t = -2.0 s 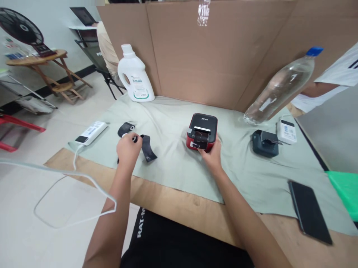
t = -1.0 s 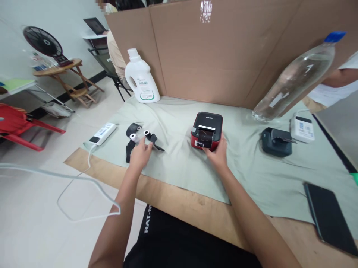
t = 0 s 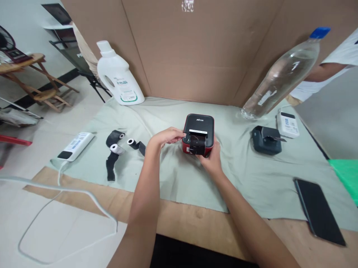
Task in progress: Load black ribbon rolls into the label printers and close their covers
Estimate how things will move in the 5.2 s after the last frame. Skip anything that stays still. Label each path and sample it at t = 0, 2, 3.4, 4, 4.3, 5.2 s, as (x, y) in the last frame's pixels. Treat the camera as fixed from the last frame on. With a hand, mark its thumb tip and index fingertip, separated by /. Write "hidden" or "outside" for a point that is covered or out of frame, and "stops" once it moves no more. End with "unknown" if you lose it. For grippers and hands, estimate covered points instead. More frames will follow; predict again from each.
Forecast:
wide black ribbon roll: (116, 138) (116, 138) (189, 123) (199, 121) (198, 123) (193, 123)
left hand: (188, 136)/(177, 138) (182, 124)/(180, 131) unknown
right hand: (195, 151)/(211, 133) (144, 117)/(147, 114) (187, 126)/(184, 109) (209, 117)/(205, 107) (200, 123)/(199, 116) (200, 122)/(199, 129)

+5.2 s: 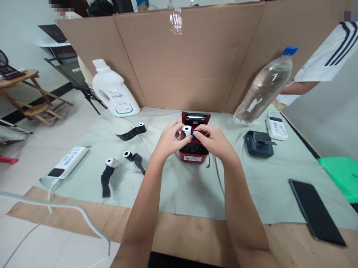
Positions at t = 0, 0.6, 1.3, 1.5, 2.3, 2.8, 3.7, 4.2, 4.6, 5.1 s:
wide black ribbon roll: (187, 132) (192, 136) (181, 125) (185, 127) (194, 146) hidden hidden hidden hidden hidden
black printed ribbon roll: (139, 129) (139, 129) (139, 129) (139, 129) (139, 129) (139, 129) (140, 127) (124, 131) (102, 158) (114, 158)
left hand: (190, 137)/(187, 133) (186, 134)/(189, 129) (185, 125)/(184, 129) (188, 127)/(186, 133) (189, 153)/(197, 154) (188, 137)/(190, 134) (146, 125)/(143, 117) (129, 129)/(125, 125) (101, 144)/(95, 151) (116, 146)/(106, 154)
right hand: (194, 131)/(193, 138) (197, 137)/(191, 125) (197, 136)/(195, 130) (197, 137)/(195, 132) (208, 120)/(208, 115) (206, 139)/(207, 121) (213, 134)/(211, 126) stops

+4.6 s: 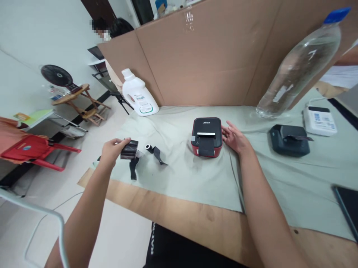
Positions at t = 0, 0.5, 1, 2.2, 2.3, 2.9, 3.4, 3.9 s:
red and black label printer: (206, 137) (206, 137) (206, 137) (154, 115) (149, 116) (145, 123) stops
small black label printer: (289, 141) (289, 141) (289, 141) (289, 141) (289, 141) (289, 141) (288, 140) (249, 135)
black printed ribbon roll: (130, 149) (138, 150) (140, 150) (142, 147) stops
left hand: (129, 138)/(125, 143) (140, 140)/(133, 146) (143, 139)/(135, 143) (142, 111)/(146, 110) (138, 111)/(142, 111) unknown
right hand: (226, 128)/(227, 121) (226, 128)/(228, 123) (226, 127)/(227, 122) (155, 106)/(161, 105) (153, 108)/(160, 107) (155, 119)/(159, 116) (279, 139)/(314, 128) (238, 138)/(264, 120)

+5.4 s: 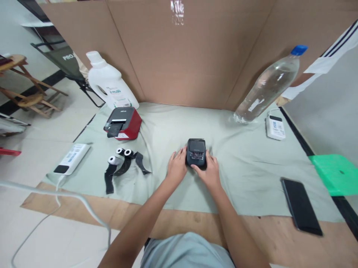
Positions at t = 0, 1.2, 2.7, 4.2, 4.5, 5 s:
black printed ribbon roll: (121, 153) (121, 153) (121, 153) (185, 137) (191, 140) (195, 141)
thin black ribbon roll: hidden hidden (164, 124) (155, 134) stops
left hand: (181, 162)/(187, 148) (190, 157)/(185, 143) (191, 157)/(189, 146) (180, 145)/(181, 147) (188, 137)/(192, 131) (198, 145)/(200, 136)
right hand: (192, 164)/(205, 149) (207, 155)/(204, 143) (161, 125)/(163, 122) (186, 140)/(184, 137) (196, 136)/(193, 134) (201, 131)/(196, 136)

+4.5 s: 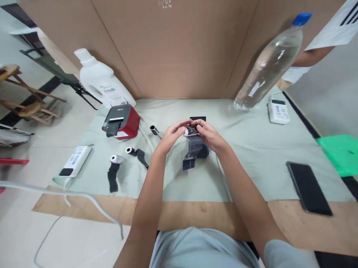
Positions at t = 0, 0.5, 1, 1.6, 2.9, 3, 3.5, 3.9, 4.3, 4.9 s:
black printed ribbon roll: (191, 132) (195, 134) (196, 131) (197, 132) (196, 137) (196, 137) (196, 141) hidden hidden hidden
left hand: (186, 128)/(191, 122) (197, 136)/(200, 127) (196, 137)/(196, 122) (197, 139)/(201, 119) (196, 153)/(190, 144) (196, 154)/(191, 144) (195, 158)/(193, 150) stops
right hand: (195, 126)/(192, 125) (200, 121)/(196, 127) (198, 134)/(198, 125) (197, 137)/(199, 137) (201, 136)/(198, 134) (201, 132)/(199, 132) (201, 133)/(196, 128) (198, 138)/(197, 129) (198, 137)/(199, 128) (195, 140)/(198, 130)

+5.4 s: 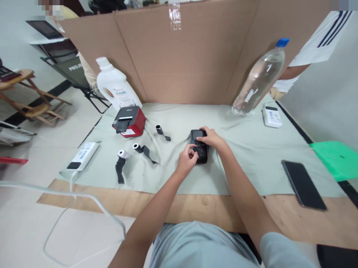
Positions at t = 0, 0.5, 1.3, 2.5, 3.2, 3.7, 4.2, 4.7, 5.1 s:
red and black label printer: (130, 121) (130, 121) (130, 121) (130, 121) (130, 121) (130, 121) (131, 123) (181, 131) (188, 137)
small black label printer: (199, 146) (199, 147) (197, 146) (253, 131) stops
thin black ribbon roll: (159, 130) (159, 130) (159, 130) (160, 130) (130, 161) stops
left hand: (197, 154)/(197, 149) (197, 154)/(197, 149) (196, 154)/(194, 155) (158, 197)/(165, 189) (157, 201)/(162, 190) (101, 139)/(107, 140) (117, 120)/(124, 123) (166, 133)/(170, 127) (176, 138)/(179, 133)
right hand: (197, 139)/(199, 130) (200, 133)/(199, 125) (188, 145)/(198, 129) (157, 132)/(158, 126) (126, 162)/(128, 158) (134, 126)/(137, 123) (136, 121)/(142, 114) (190, 136)/(195, 121) (198, 140)/(202, 129)

